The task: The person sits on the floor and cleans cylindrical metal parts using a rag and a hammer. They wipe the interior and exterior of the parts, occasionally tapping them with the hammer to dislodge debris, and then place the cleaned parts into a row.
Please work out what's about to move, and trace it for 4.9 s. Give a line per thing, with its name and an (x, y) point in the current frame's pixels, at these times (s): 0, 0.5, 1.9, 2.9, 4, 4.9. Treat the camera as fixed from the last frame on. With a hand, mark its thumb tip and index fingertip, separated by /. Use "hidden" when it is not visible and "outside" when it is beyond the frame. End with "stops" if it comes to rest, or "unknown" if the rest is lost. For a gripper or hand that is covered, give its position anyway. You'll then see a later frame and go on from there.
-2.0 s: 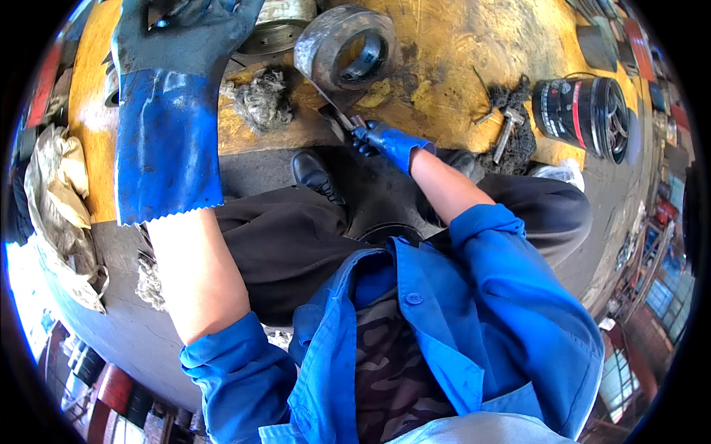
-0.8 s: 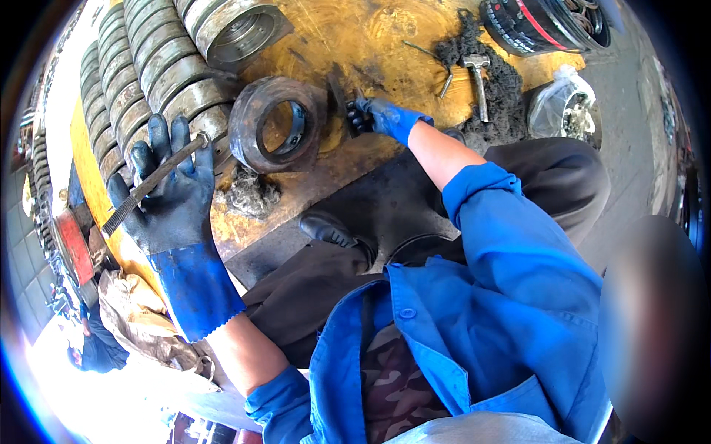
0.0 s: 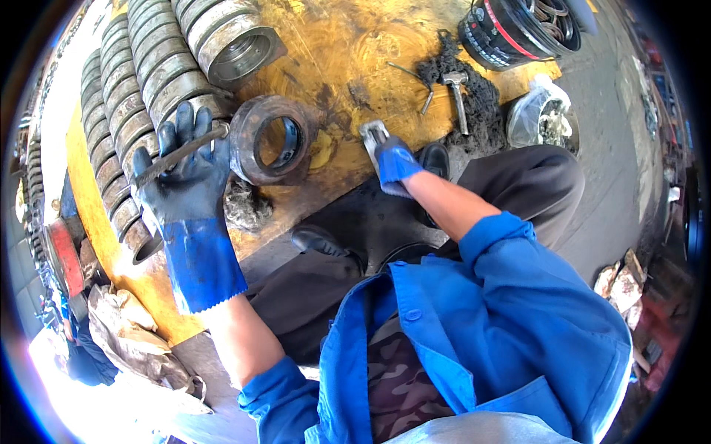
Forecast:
long steel bolt: (181, 154) (168, 188) hidden (382, 176) (462, 80) (512, 99)
flat steel scraper blade: hidden hidden hidden (304, 187) (384, 34) (457, 43)
bunch of small flat metal strips: (374, 139) (329, 44) (504, 180) hidden hidden hidden
left hand: (136, 157)/(164, 128) (120, 184)/(147, 153) (196, 158)/(227, 142) (353, 175)/(382, 172) (180, 188)/(192, 168) (217, 157)/(224, 156)
right hand: (374, 144)/(381, 146) (337, 51)/(338, 50) (522, 195)/(518, 198) (361, 160)/(346, 159) (438, 52)/(402, 51) (508, 71)/(452, 50)

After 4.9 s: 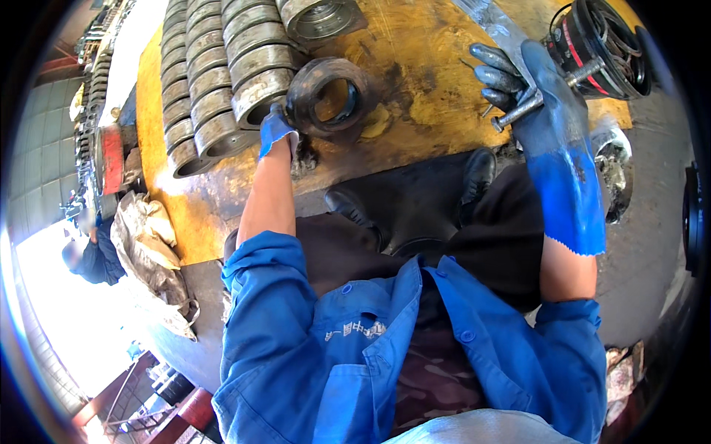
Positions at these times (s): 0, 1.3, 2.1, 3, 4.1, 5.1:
dark cylindrical metal ring housing: (329, 97) (350, 115) (348, 108) (357, 99) (360, 96) (328, 93)
long steel bolt: (548, 94) (426, 75) (514, 80) (447, 133) (412, 144) (326, 96)
flat steel scraper blade: (497, 28) (370, 35) (464, 20) hidden (384, 125) hidden
left hand: (277, 103)/(284, 104) (338, 92)/(325, 82) (322, 125)/(322, 117) (350, 108)/(316, 99) (337, 108)/(318, 98) (275, 105)/(280, 106)
right hand: (541, 58)/(497, 38) (458, 45)/(439, 42) (501, 39)/(447, 27) (447, 133)/(439, 123) (413, 128)/(412, 128) (354, 73)/(363, 71)

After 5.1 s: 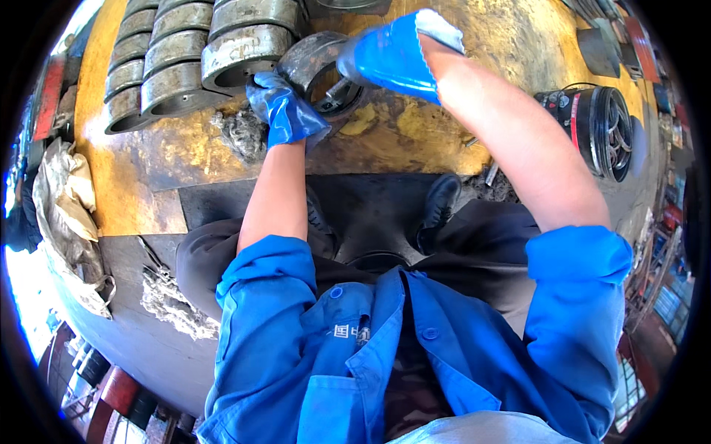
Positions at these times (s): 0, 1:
long steel bolt: (342, 84) (344, 101)
right hand: (389, 73)/(395, 73) (359, 102)/(358, 92)

